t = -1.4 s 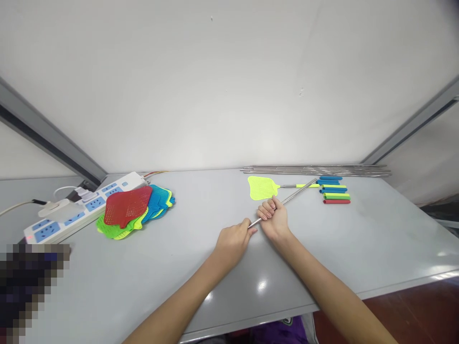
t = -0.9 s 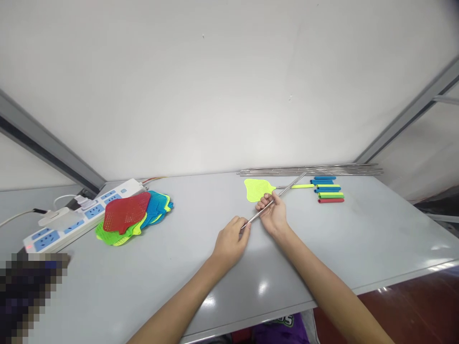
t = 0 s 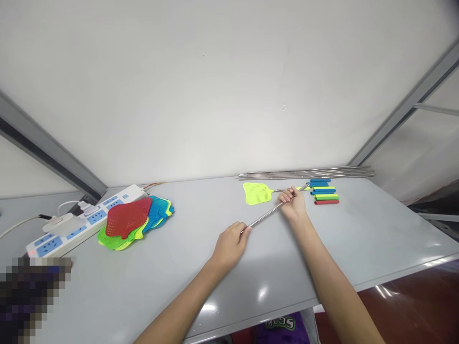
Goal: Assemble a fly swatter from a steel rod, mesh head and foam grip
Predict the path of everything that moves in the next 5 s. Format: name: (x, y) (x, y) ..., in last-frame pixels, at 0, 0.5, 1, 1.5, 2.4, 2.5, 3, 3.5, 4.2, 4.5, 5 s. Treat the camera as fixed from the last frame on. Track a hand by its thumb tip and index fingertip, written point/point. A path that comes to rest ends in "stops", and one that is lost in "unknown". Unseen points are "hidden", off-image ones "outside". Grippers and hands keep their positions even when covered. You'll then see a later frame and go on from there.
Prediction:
thin steel rod: (275, 207) (275, 213) (275, 210) (275, 212) (275, 212) (275, 212) (274, 213) (272, 216) (251, 236) stops
left hand: (249, 229)/(248, 237) (252, 236)/(250, 248) (251, 234)/(249, 246) (252, 234)/(249, 246) (251, 235)/(249, 247) (252, 234)/(248, 247) (253, 234)/(249, 246) (255, 238)/(249, 249) (252, 231)/(253, 246) stops
right hand: (292, 185)/(294, 194) (290, 186)/(294, 197) (292, 185)/(296, 196) (292, 185)/(295, 196) (290, 187)/(294, 197) (289, 187)/(294, 198) (289, 187)/(294, 198) (287, 188)/(292, 198) (260, 202)/(264, 213) (260, 203)/(265, 215) (259, 203)/(264, 216)

